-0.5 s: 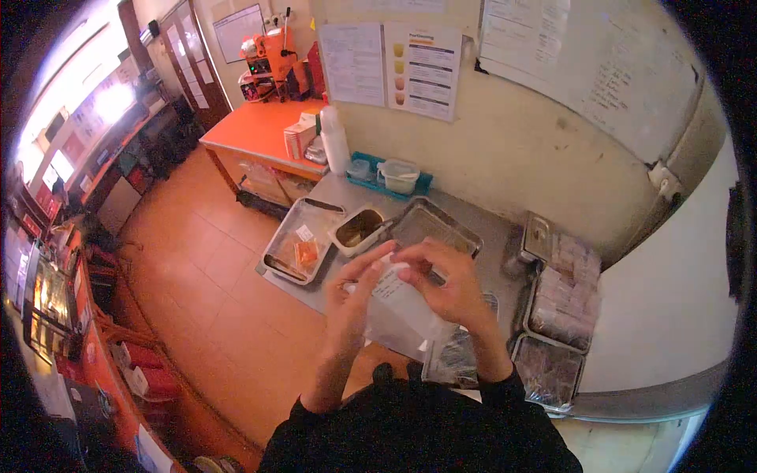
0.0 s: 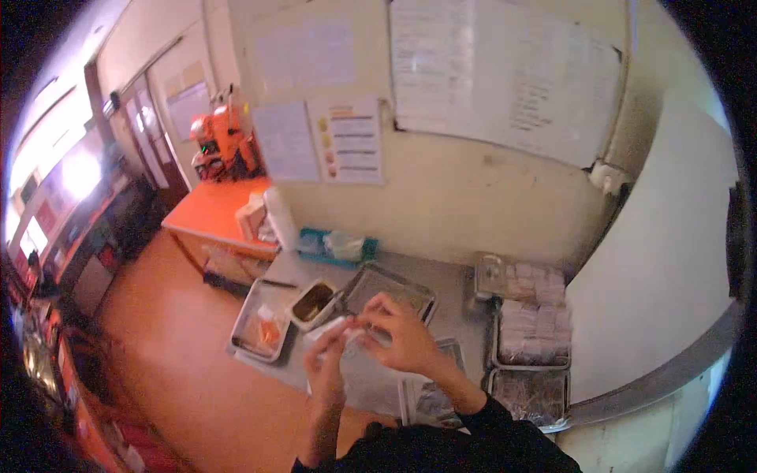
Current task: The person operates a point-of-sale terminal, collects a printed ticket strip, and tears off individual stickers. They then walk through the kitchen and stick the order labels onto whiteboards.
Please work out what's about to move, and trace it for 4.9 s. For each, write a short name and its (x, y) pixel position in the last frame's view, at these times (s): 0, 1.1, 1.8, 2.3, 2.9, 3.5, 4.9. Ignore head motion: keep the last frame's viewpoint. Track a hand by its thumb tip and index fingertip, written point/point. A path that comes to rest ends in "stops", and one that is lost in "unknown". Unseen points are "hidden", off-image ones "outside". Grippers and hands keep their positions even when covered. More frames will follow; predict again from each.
long white label backing strip: (334, 330) (382, 356) (385, 322) (403, 292) (372, 320) (383, 317) (328, 325)
white printed sticker: (352, 337) outside outside (285, 311) (463, 4) stops
white printed sticker: hidden (460, 0) (414, 81) (352, 348) hidden hidden hidden
left hand: (344, 337)/(348, 321) (328, 345)/(327, 328) (312, 326)/(328, 305) (319, 333)/(326, 302) (316, 326)/(319, 301) (323, 327)/(326, 305) (324, 337)/(314, 314)
right hand: (361, 340)/(358, 326) (469, 9)/outside (422, 63)/(439, 21) (349, 340)/(323, 300) (452, 1)/outside (454, 3)/outside (363, 336)/(347, 321)

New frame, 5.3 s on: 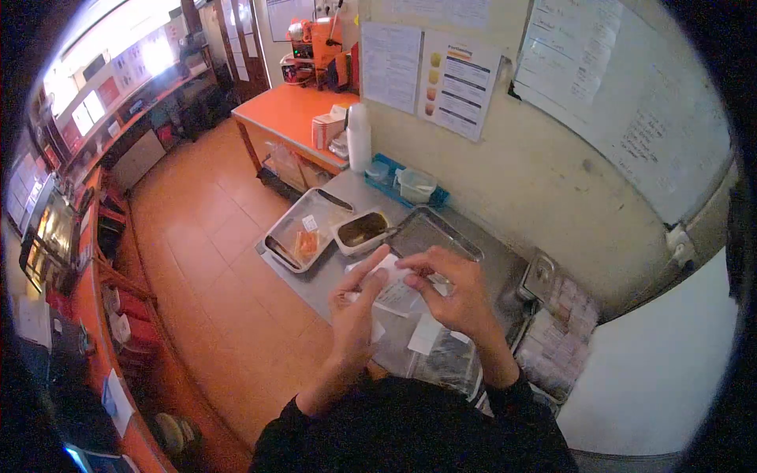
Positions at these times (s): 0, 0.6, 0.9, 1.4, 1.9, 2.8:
long white label backing strip: (386, 272) (427, 287) (435, 278) (437, 272) (436, 212) (441, 243)
white printed sticker: hidden hidden hidden hidden (389, 292) (370, 307)
white printed sticker: (397, 290) (621, 77) (653, 29) (636, 23) (440, 173) (611, 37)
white printed sticker: (604, 33) (604, 33) (604, 33) (602, 34) (415, 279) (377, 297)
left hand: (384, 274)/(382, 251) (367, 268)/(371, 249) (384, 285)/(379, 258) (389, 275)/(392, 257) (372, 226)/(420, 205) (361, 254)/(381, 230)
right hand: (408, 282)/(403, 265) (501, 209)/(520, 177) (617, 52)/(654, 45) (610, 35)/(640, 31) (425, 279)/(455, 181) (600, 26)/(617, 33)

